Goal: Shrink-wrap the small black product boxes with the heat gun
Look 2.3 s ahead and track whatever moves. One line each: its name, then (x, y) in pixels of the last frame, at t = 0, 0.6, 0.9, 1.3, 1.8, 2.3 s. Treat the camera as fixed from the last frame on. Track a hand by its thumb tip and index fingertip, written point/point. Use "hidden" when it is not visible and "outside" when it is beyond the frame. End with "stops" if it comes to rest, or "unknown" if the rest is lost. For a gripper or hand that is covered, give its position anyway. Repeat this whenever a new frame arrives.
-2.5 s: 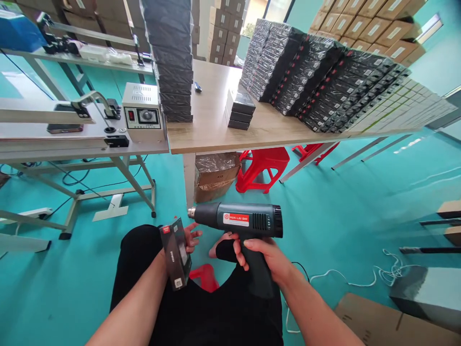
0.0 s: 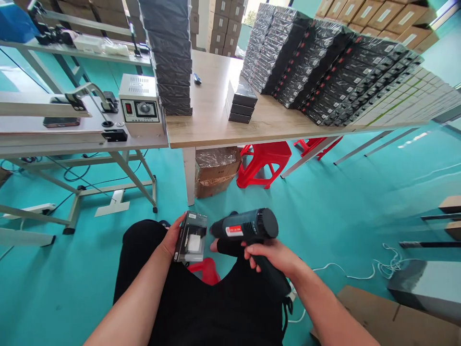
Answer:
dark heat gun with red label: (246, 229) (243, 232) (239, 235) (256, 233) (262, 243) (250, 254)
small black product box: (192, 237) (185, 226) (183, 224) (187, 221) (188, 223) (183, 228)
left hand: (189, 216)/(199, 221) (173, 217)/(183, 219) (173, 217)/(183, 218) (173, 216)/(181, 216) (178, 224)/(178, 217) (176, 220)/(181, 215)
right hand: (248, 248)/(242, 247) (239, 254)/(232, 250) (238, 254)/(232, 251) (255, 250)/(246, 247) (262, 262)/(252, 258) (254, 279)/(243, 272)

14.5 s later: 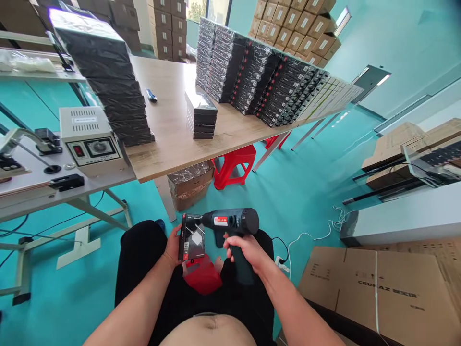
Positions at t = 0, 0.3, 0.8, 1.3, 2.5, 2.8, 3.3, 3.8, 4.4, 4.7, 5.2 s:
dark heat gun with red label: (230, 222) (237, 233) (239, 256) (258, 239) (237, 222) (230, 232) (238, 252) (235, 225) (246, 216) (246, 228) (241, 246)
right hand: (230, 244)/(225, 243) (233, 259)/(227, 258) (242, 272)/(234, 269) (256, 254)/(248, 252) (235, 249)/(229, 248) (233, 263)/(229, 265) (241, 270)/(233, 268) (235, 249)/(229, 247) (243, 232)/(239, 231) (247, 249)/(241, 248) (245, 267)/(238, 264)

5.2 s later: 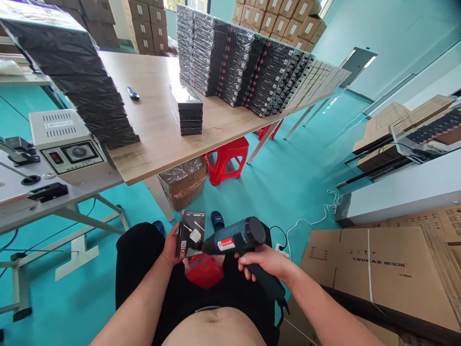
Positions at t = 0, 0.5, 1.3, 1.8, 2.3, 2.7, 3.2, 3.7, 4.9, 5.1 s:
dark heat gun with red label: (236, 238) (239, 237) (231, 240) (223, 234) (238, 231) (238, 232) (243, 227) (250, 238) (247, 236) (249, 228)
small black product box: (192, 235) (187, 227) (186, 230) (180, 228) (187, 227) (186, 227) (186, 225) hidden (193, 239) (194, 243)
left hand: (183, 223)/(194, 226) (179, 221)/(189, 220) (181, 222)/(188, 224) (181, 222)/(186, 225) (176, 222)/(187, 222) (176, 222)/(187, 222) (177, 225)/(182, 220) unknown
right hand: (241, 258)/(235, 256) (242, 260)/(235, 259) (230, 261)/(225, 262) (226, 259)/(221, 262) (235, 247)/(230, 247) (238, 248)/(231, 247) (239, 246)/(233, 244) (252, 257)/(243, 254) (248, 257)/(240, 254) (250, 246)/(241, 244)

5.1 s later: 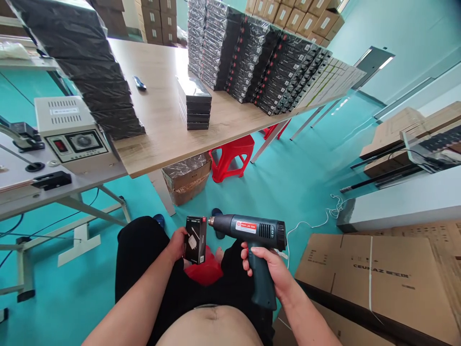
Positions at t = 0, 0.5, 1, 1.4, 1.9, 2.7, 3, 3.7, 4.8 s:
dark heat gun with red label: (253, 230) (250, 227) (237, 254) (239, 252) (249, 257) (249, 227) (243, 219) (225, 226) (241, 237)
small black product box: (195, 239) (197, 241) (193, 237) (189, 234) (189, 233) (190, 233) (192, 234) (192, 235) (191, 226)
left hand: (190, 233)/(194, 230) (191, 233)/(194, 231) (187, 229)/(190, 227) (183, 228)/(187, 225) (181, 225)/(189, 222) (186, 220)/(198, 223) (189, 221)/(201, 223) (188, 222)/(198, 224) (183, 219)/(193, 218)
right hand: (253, 248)/(244, 245) (248, 243)/(240, 242) (244, 276)/(237, 273) (246, 272)/(239, 270) (254, 280)/(243, 277) (251, 239)/(243, 237) (244, 234)/(236, 233) (231, 247)/(225, 246) (247, 258)/(239, 256)

